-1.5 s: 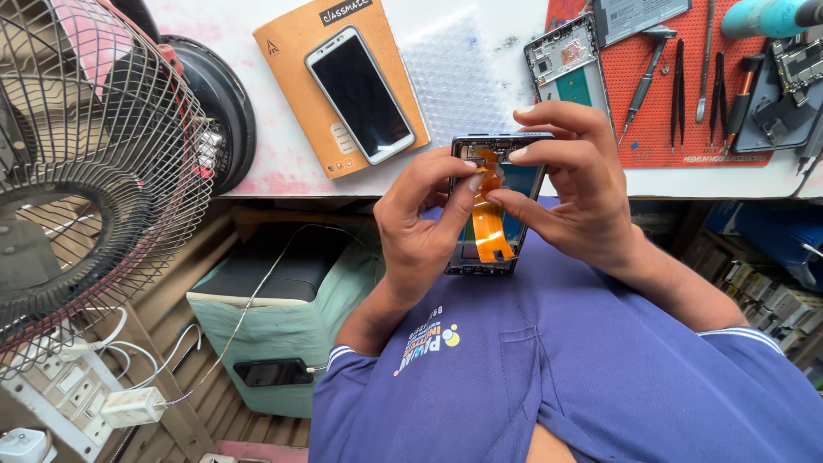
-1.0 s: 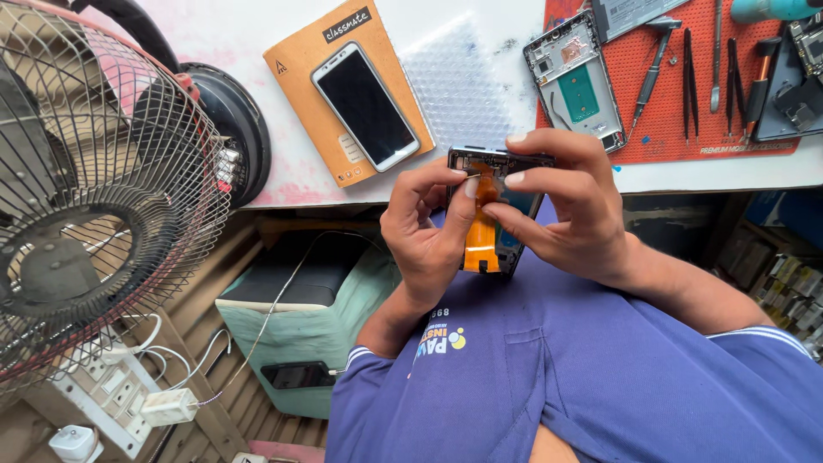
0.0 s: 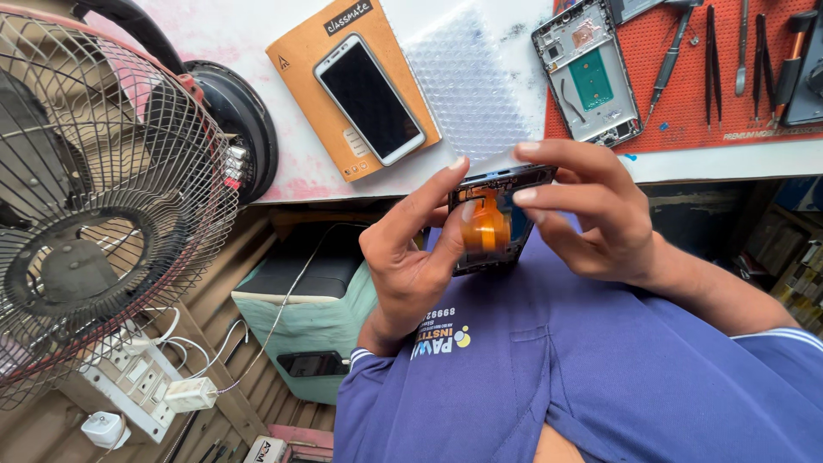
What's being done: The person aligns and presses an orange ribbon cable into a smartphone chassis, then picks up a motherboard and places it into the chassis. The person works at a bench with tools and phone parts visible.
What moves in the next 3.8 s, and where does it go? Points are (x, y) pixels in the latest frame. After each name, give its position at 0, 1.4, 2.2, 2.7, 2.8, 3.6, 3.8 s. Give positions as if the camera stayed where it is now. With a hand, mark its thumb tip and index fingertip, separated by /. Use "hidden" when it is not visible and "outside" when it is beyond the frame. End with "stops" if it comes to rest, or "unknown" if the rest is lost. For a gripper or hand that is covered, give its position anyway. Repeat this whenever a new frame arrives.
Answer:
smartphone chassis with blue and green interior: (496, 216) (549, 215) (552, 215) (546, 207) (547, 209) (551, 226) (549, 226)
orange ribbon cable: (486, 224) (545, 271) (549, 267) (539, 254) (539, 255) (555, 289) (553, 289)
left hand: (470, 209)/(452, 165) (512, 232)/(499, 197) (518, 231)/(501, 198) (508, 223)/(497, 191) (509, 225)/(499, 189) (525, 237)/(520, 216) (520, 235)/(515, 216)
right hand: (529, 217)/(528, 194) (553, 236)/(555, 259) (560, 231)/(557, 255) (557, 224)/(551, 245) (555, 225)/(551, 246) (536, 236)/(543, 206) (535, 237)/(541, 208)

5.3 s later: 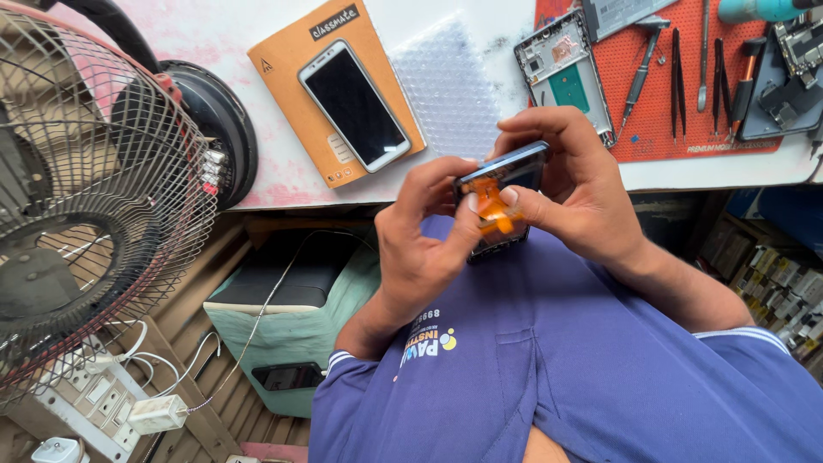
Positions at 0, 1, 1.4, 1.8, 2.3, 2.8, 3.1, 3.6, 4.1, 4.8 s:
smartphone chassis with blue and green interior: (499, 199) (478, 200) (485, 208) (488, 208) (491, 207) (494, 211) (498, 212) (498, 210) (488, 205) (486, 200)
orange ribbon cable: (491, 210) (467, 191) (477, 203) (481, 202) (487, 197) (492, 195) (499, 212) (494, 211) (480, 199) (478, 194)
left hand: (473, 200)/(463, 162) (450, 182)/(437, 141) (461, 192)/(446, 153) (467, 183)/(452, 150) (472, 184)/(459, 149) (475, 189)/(463, 152) (484, 191)/(472, 156) (478, 185)/(469, 152) (465, 174)/(455, 144) (480, 190)/(451, 135)
right hand: (506, 202)/(511, 131) (487, 197)/(475, 195) (491, 201)/(482, 202) (491, 202)/(485, 202) (503, 194)/(490, 198) (495, 185)/(511, 117) (497, 183)/(509, 153) (494, 190)/(505, 141) (483, 211)/(496, 124) (484, 210)/(495, 128)

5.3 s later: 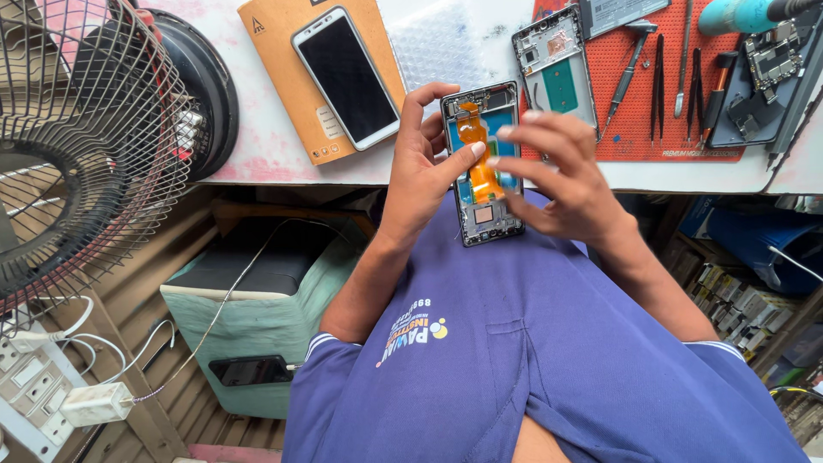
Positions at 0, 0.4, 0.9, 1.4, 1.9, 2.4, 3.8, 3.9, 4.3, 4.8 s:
smartphone chassis with blue and green interior: (485, 165) (491, 168) (497, 167) (487, 171) (486, 182) (478, 236) (440, 249) (438, 247) (433, 245) (427, 242)
orange ribbon cable: (478, 157) (489, 154) (494, 155) (483, 153) (480, 165) (472, 219) (438, 232) (437, 231) (432, 226) (427, 222)
thin black strip: (536, 99) (536, 99) (536, 99) (536, 99) (536, 99) (536, 99) (536, 99) (536, 99) (536, 99) (554, 115)
left hand: (481, 149)/(453, 93) (475, 130)/(463, 91) (481, 127)/(471, 92) (475, 130)/(464, 92) (471, 147)/(455, 107) (473, 200)/(459, 165) (432, 214)/(412, 182) (433, 212)/(414, 181) (428, 209)/(412, 176) (421, 206)/(406, 173)
right hand: (505, 185)/(494, 162) (500, 165)/(501, 155) (500, 155)/(500, 149) (551, 114)/(560, 97) (511, 174)/(526, 130) (511, 208)/(527, 177) (531, 130)/(539, 128) (530, 130)/(538, 128) (529, 131)/(537, 132) (537, 127)/(543, 128)

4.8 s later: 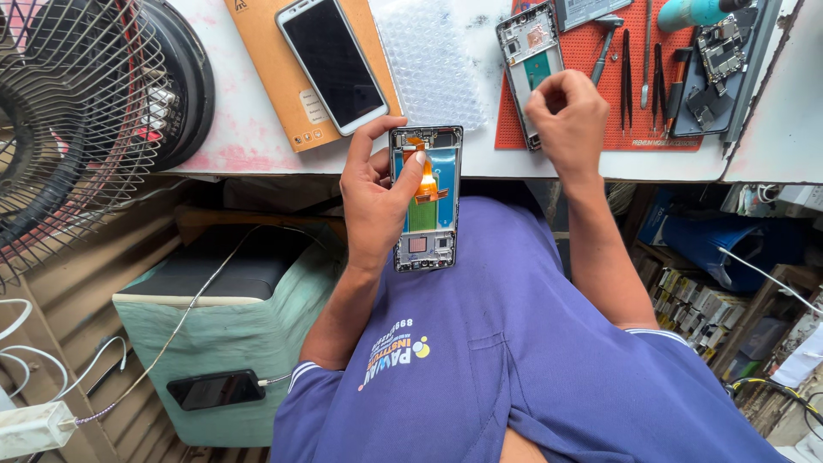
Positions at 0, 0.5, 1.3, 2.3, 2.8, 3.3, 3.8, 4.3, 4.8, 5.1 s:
orange ribbon cable: (426, 176) (426, 181) (420, 178) (434, 185) (431, 178) (439, 175) stops
thin black strip: (540, 94) (537, 90) (536, 100) (437, 155) (441, 151) (451, 150) (451, 149) (450, 146) stops
right hand: (532, 88)/(538, 89) (535, 93)/(538, 95) (536, 97)/(540, 101) (449, 164)/(446, 148) (450, 160)/(452, 149) (449, 156)/(455, 147) (442, 158)/(451, 148) (443, 159)/(446, 146) (442, 159)/(439, 147) (440, 160)/(434, 147)

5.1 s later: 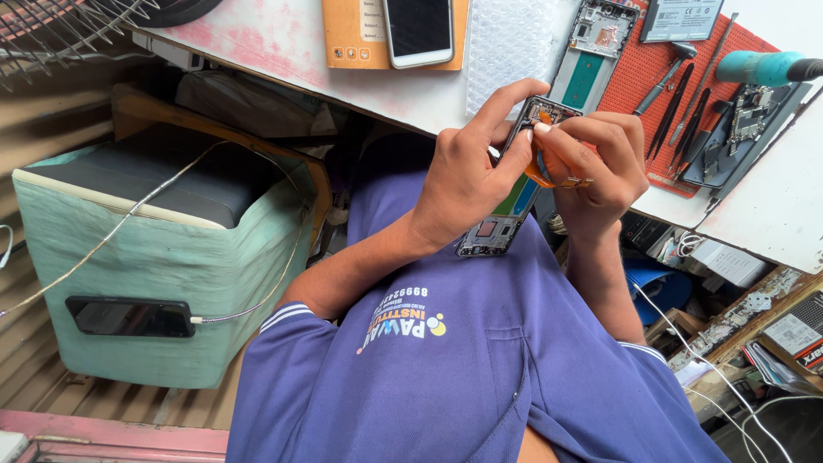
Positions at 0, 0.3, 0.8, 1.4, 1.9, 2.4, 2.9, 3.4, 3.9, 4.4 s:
right hand: (533, 141)/(542, 126) (534, 140)/(542, 124) (534, 143)/(542, 127) (536, 150)/(541, 129) (534, 144)/(546, 129) (541, 137)/(555, 126) (538, 124)/(549, 125) (536, 122)/(552, 126) (547, 137)/(547, 129) (541, 146)/(552, 125)

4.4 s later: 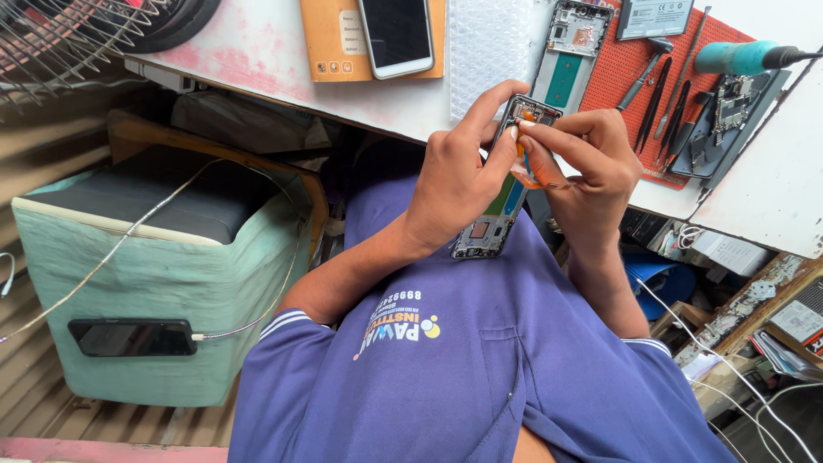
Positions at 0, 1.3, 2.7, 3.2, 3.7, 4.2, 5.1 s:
smartphone chassis with blue and green interior: (507, 179) (510, 179) (508, 177) (511, 178) (517, 174) (525, 174) (523, 168)
orange ribbon cable: (523, 161) (529, 157) (532, 153) (537, 155) (529, 146) (540, 150) (543, 150)
left hand: (512, 132)/(524, 77) (514, 129)/(528, 81) (512, 132)/(524, 74) (522, 127)/(529, 79) (528, 139)/(532, 73) (528, 136)/(545, 72) (530, 118)/(544, 68)
right hand: (523, 143)/(531, 121) (524, 140)/(528, 124) (533, 140)/(538, 126) (539, 133)/(549, 125) (552, 138)/(565, 127) (538, 134)/(551, 118) (536, 128)/(546, 116)

